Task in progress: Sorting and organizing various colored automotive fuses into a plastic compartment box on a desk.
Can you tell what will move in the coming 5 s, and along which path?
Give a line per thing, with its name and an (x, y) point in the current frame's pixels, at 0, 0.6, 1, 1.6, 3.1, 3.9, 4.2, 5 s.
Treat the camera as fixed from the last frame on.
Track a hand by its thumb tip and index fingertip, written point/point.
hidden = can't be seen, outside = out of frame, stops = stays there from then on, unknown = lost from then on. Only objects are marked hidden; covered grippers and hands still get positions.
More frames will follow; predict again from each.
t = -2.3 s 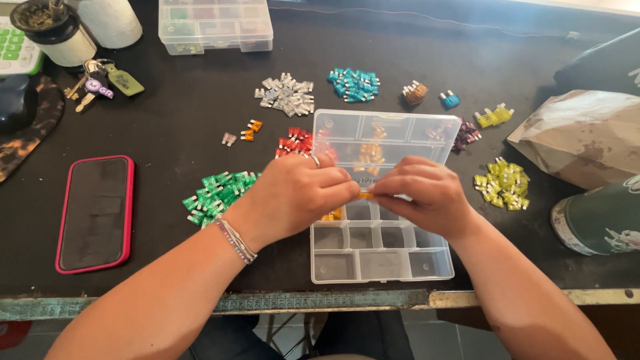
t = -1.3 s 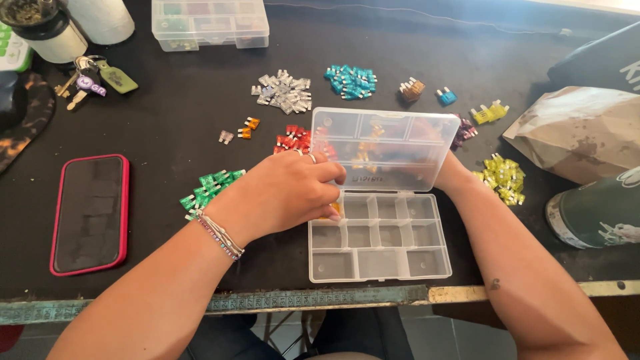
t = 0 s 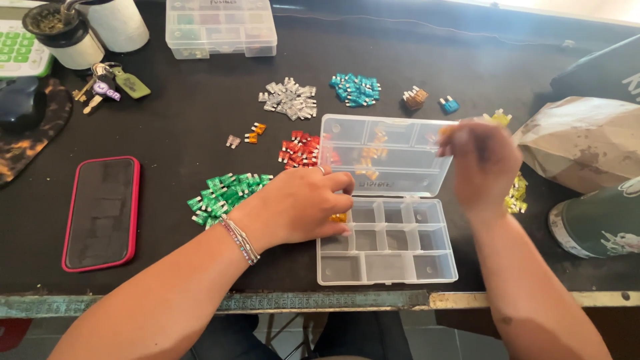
orange blade fuse: (445, 131) (378, 203) (364, 202) (328, 214) hidden hidden hidden hidden
orange blade fuse: hidden hidden hidden hidden (452, 137) (367, 192) hidden hidden
left hand: (346, 230)/(332, 211) (367, 199)/(364, 199) (345, 196)/(336, 205) (328, 219)/(323, 212) (358, 206)/(363, 199) (361, 190)/(358, 192) (340, 195)/(325, 198) (333, 211)/(325, 206)
right hand: (464, 130)/(457, 134) (384, 197)/(380, 196) (379, 198)/(376, 192) (489, 102)/(488, 97) (453, 130)/(494, 112) (370, 198)/(382, 168) (413, 151)/(426, 133) (385, 152)/(378, 143)

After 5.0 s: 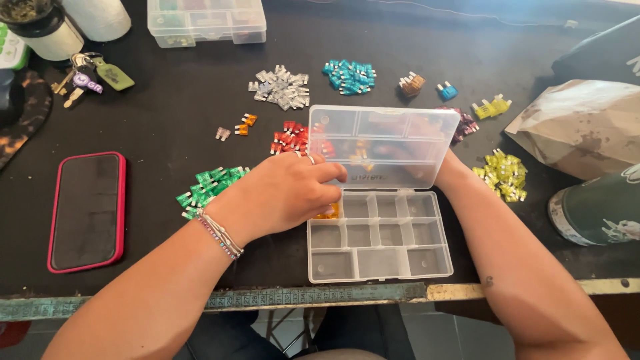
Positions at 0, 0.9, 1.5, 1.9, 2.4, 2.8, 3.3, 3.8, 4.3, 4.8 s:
orange blade fuse: hidden hidden (480, 82) (382, 169) (368, 188) (341, 194) hidden hidden hidden hidden
orange blade fuse: hidden hidden hidden hidden hidden hidden hidden hidden (485, 93) (365, 171)
left hand: (329, 203)/(321, 198) (334, 197)/(315, 201) (312, 176)/(320, 189) (351, 184)/(357, 173) (343, 179)/(340, 193) (327, 180)/(314, 192) (338, 211)/(317, 204) (340, 191)/(335, 191) (333, 170)/(321, 194) (358, 185)/(353, 179)
right hand: (383, 140)/(375, 132) (396, 139)/(392, 137) (482, 86)/(500, 76) (380, 170)/(387, 161) (367, 184)/(374, 178) (435, 119)/(448, 109) (399, 136)/(396, 123) (407, 121)/(405, 111) (503, 87)/(502, 88) (368, 190)/(370, 162)

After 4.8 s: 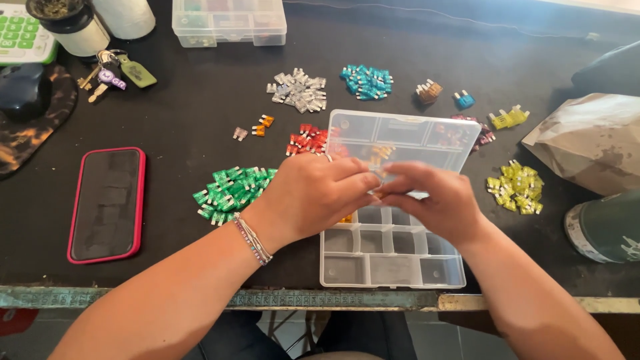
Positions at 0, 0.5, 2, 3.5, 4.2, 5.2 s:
orange blade fuse: (380, 177) (379, 202) hidden hidden hidden hidden
orange blade fuse: hidden hidden hidden (380, 200) (337, 207) hidden
left hand: (374, 191)/(369, 185) (368, 192)/(360, 200) (332, 192)/(336, 202) (360, 188)/(352, 198) (331, 209)/(331, 203) (350, 205)/(332, 200)
right hand: (382, 197)/(386, 169) (380, 200)/(385, 188) (407, 150)/(407, 148) (384, 196)/(387, 192) (487, 102)/(492, 91) (407, 153)/(411, 146)

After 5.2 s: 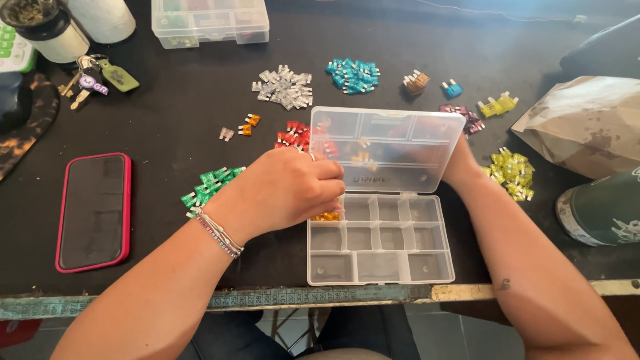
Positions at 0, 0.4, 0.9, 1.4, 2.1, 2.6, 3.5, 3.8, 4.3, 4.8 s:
clear plastic compartment box with open lid: (381, 199) (381, 199) (381, 199) (381, 199) (381, 199) (381, 199) (380, 205) (379, 204) (368, 185) (370, 186)
orange blade fuse: hidden (485, 95) (364, 191) (364, 195) (326, 205) hidden hidden hidden hidden hidden
left hand: (340, 200)/(321, 196) (346, 181)/(336, 182) (349, 184)/(341, 190) (346, 180)/(337, 192) (317, 202)/(308, 200) (328, 231)/(320, 206) (325, 231)/(320, 209) (322, 225)/(315, 209) (316, 214)/(299, 198) (318, 213)/(310, 195)
right hand: (398, 145)/(402, 138) (489, 94)/(496, 98) (368, 187)/(372, 177) (367, 190)/(370, 182) (486, 86)/(491, 77) (383, 160)/(369, 142) (367, 179)/(358, 165) (397, 169)/(392, 152) (416, 152)/(413, 142) (424, 144)/(423, 132)

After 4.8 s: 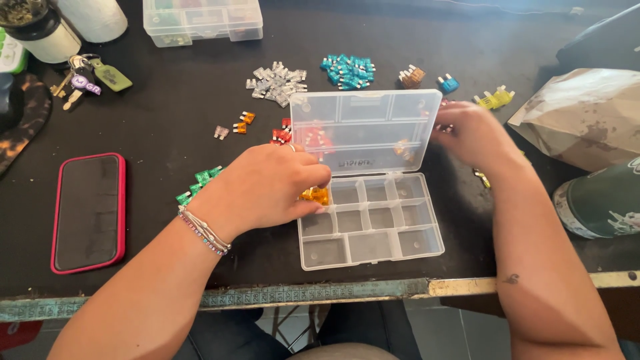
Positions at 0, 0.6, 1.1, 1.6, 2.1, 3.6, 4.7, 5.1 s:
orange blade fuse: hidden (383, 172) (370, 195) (332, 187) (310, 192) hidden hidden hidden
orange blade fuse: hidden hidden hidden hidden hidden hidden (384, 169) (368, 187)
left hand: (315, 209)/(307, 192) (352, 187)/(343, 181) (353, 187)/(340, 195) (315, 186)/(307, 183) (303, 191)/(298, 196) (314, 216)/(316, 194) (327, 205)/(318, 184) (362, 186)/(356, 184)
right hand: (421, 139)/(420, 127) (386, 176)/(383, 165) (371, 204)/(371, 191) (399, 157)/(396, 142) (451, 94)/(457, 91) (404, 160)/(409, 134) (381, 168)/(403, 167) (366, 184)/(391, 193)

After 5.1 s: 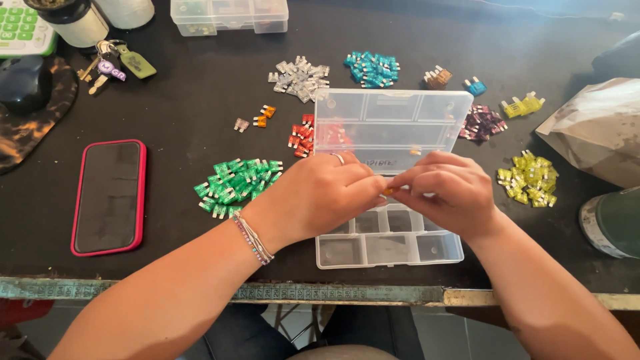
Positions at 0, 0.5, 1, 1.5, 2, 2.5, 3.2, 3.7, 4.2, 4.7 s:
orange blade fuse: hidden (434, 158) (434, 158) (452, 135) (476, 103) (390, 193) (329, 191) hidden hidden hidden
left hand: (382, 190)/(376, 187) (334, 185)/(327, 187) (334, 216)/(339, 195) (330, 213)/(335, 198) (349, 166)/(354, 167) (370, 177)/(369, 190) (320, 192)/(318, 192) (330, 217)/(327, 197) (333, 163)/(329, 165) (328, 149)/(336, 158)
right hand: (385, 187)/(412, 199) (463, 109)/(480, 107) (431, 161)/(427, 139) (439, 165)/(431, 148) (482, 107)/(487, 101) (392, 198)/(401, 193) (484, 103)/(485, 93) (423, 153)/(429, 137) (418, 158)/(426, 143) (414, 160)/(422, 141)

